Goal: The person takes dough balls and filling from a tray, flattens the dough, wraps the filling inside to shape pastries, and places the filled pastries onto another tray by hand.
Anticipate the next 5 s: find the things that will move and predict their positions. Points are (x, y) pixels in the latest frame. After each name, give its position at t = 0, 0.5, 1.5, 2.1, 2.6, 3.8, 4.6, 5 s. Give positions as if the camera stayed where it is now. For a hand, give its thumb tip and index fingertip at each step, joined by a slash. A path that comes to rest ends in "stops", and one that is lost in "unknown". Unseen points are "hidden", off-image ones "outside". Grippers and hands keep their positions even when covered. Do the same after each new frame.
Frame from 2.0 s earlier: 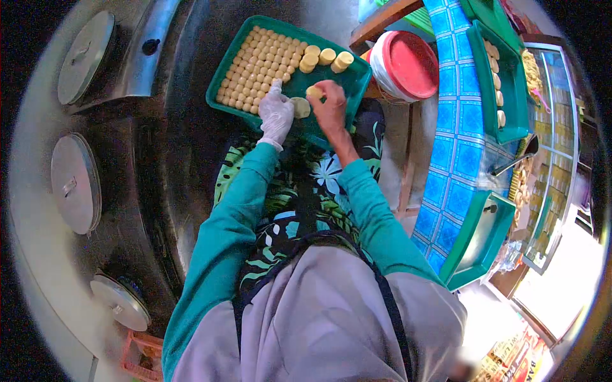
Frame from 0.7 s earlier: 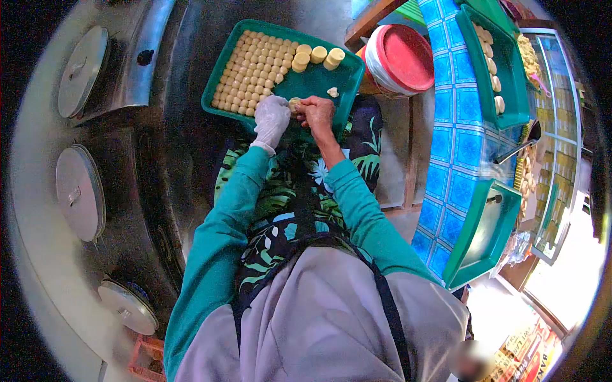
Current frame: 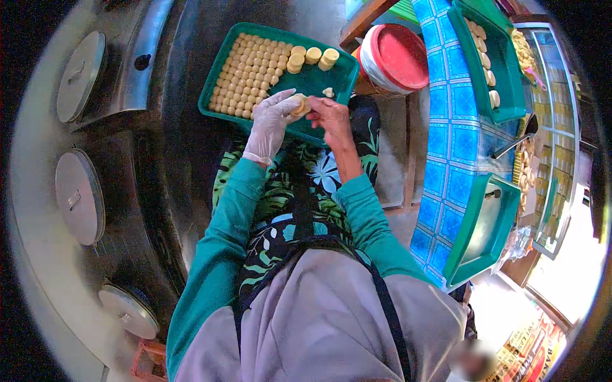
pale dough wrapper / pastry: (300, 106) (296, 106) (301, 117) (308, 124) (311, 132) (313, 125) (309, 129) (316, 118)
yellow filling disc: (299, 104) (296, 103) (301, 115) (308, 122) (311, 132) (313, 124) hidden hidden
left hand: (295, 98)/(296, 91) (299, 103)/(304, 101) (304, 117)/(303, 108) (310, 118)/(312, 108) (311, 119)/(314, 119) (311, 117)/(314, 112) (308, 117)/(313, 114) (310, 111)/(318, 106)
right hand: (311, 101)/(308, 101) (306, 115)/(303, 107) (311, 111)/(312, 112) (315, 114)/(312, 112) (321, 121)/(317, 115) (320, 119)/(317, 112) (322, 134)/(317, 128) (323, 126)/(325, 113)

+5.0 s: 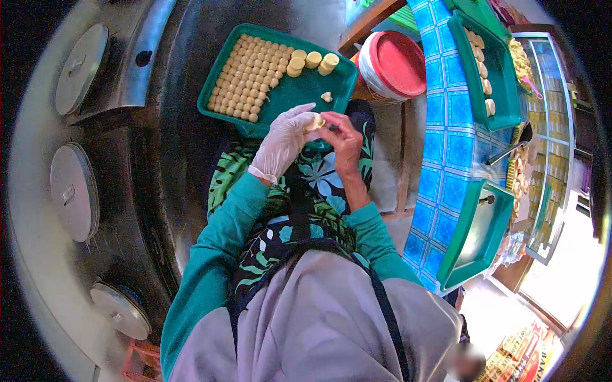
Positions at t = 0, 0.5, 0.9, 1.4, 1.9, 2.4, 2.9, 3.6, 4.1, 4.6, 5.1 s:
pale dough wrapper / pastry: (316, 121) (313, 124) (310, 132) (315, 128) (315, 116) (319, 117) (317, 122) (317, 115) (321, 118) (327, 119) (335, 120)
left hand: (309, 114)/(318, 110) (315, 121)/(317, 119) (311, 121)/(314, 121) (316, 121)/(319, 116) (300, 103)/(317, 101) (302, 105)/(318, 102) (315, 112)/(325, 107) (302, 103)/(320, 103) (304, 107)/(318, 102) (312, 110)/(324, 99) (323, 113)/(337, 106)
right hand: (322, 129)/(323, 117) (322, 124)/(321, 117) (318, 130)/(317, 123) (340, 122)/(322, 120) (345, 111)/(330, 84) (311, 127)/(334, 97) (312, 132)/(338, 98) (314, 124)/(336, 87) (318, 131)/(337, 94) (316, 130)/(335, 93) (324, 131)/(337, 91)

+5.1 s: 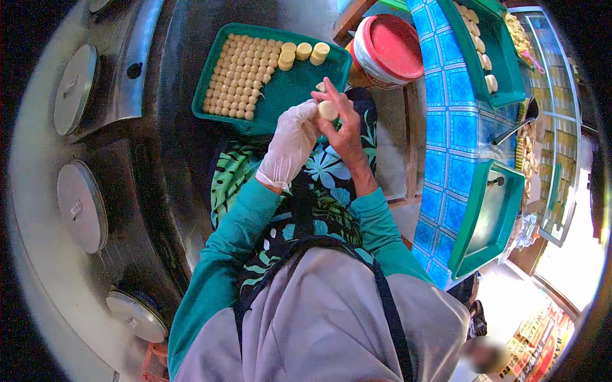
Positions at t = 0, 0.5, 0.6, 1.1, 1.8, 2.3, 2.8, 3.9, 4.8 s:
pale dough wrapper / pastry: (328, 110) (334, 114) (332, 112) (330, 98) (440, 97) (493, 32) (481, 32) hidden hidden
small pale dough ball: (266, 78) (266, 78) (266, 78) (266, 78) (266, 78) (266, 78) (266, 78) (264, 82) (287, 112)
left hand: (314, 103)/(328, 95) (324, 110)/(327, 101) (324, 109)/(324, 99) (328, 101)/(321, 85) (354, 91)/(360, 75) (163, 125)/(188, 95) (166, 117)/(193, 90) (158, 129)/(185, 97) (295, 130)/(283, 108)
right hand: (318, 121)/(326, 80) (365, 88)/(355, 66) (375, 88)/(354, 67) (340, 100)/(337, 95) (467, 103)/(451, 81) (498, 32)/(497, 32) (486, 32)/(485, 34) (265, 84)/(263, 78) (305, 117)/(294, 106)

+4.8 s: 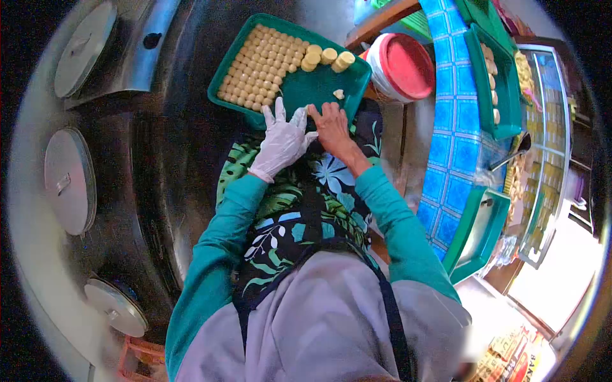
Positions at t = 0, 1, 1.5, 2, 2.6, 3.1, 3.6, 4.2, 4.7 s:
left hand: (312, 132)/(303, 109) (293, 127)/(296, 119) (293, 127)/(296, 121) (287, 125)/(294, 118) (320, 133)/(313, 107) (316, 120)/(307, 101) (320, 123)/(311, 97) (312, 124)/(311, 101) (293, 114)/(295, 106)
right hand: (321, 120)/(311, 108) (297, 79)/(285, 63) (298, 76)/(287, 59) (306, 82)/(296, 71) (330, 120)/(315, 107) (325, 112)/(309, 99) (332, 115)/(314, 98) (327, 113)/(315, 99) (324, 114)/(308, 99)

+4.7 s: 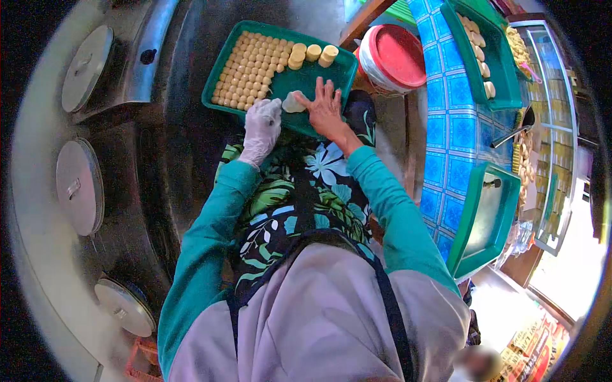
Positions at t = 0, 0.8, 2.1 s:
yellow filling disc: (297, 56) (297, 56) (297, 101)
left hand: (282, 110)/(283, 102) (289, 103)/(283, 103) (281, 99)/(273, 94)
right hand: (314, 108)/(297, 95) (305, 100)/(293, 89) (300, 101)/(301, 90)

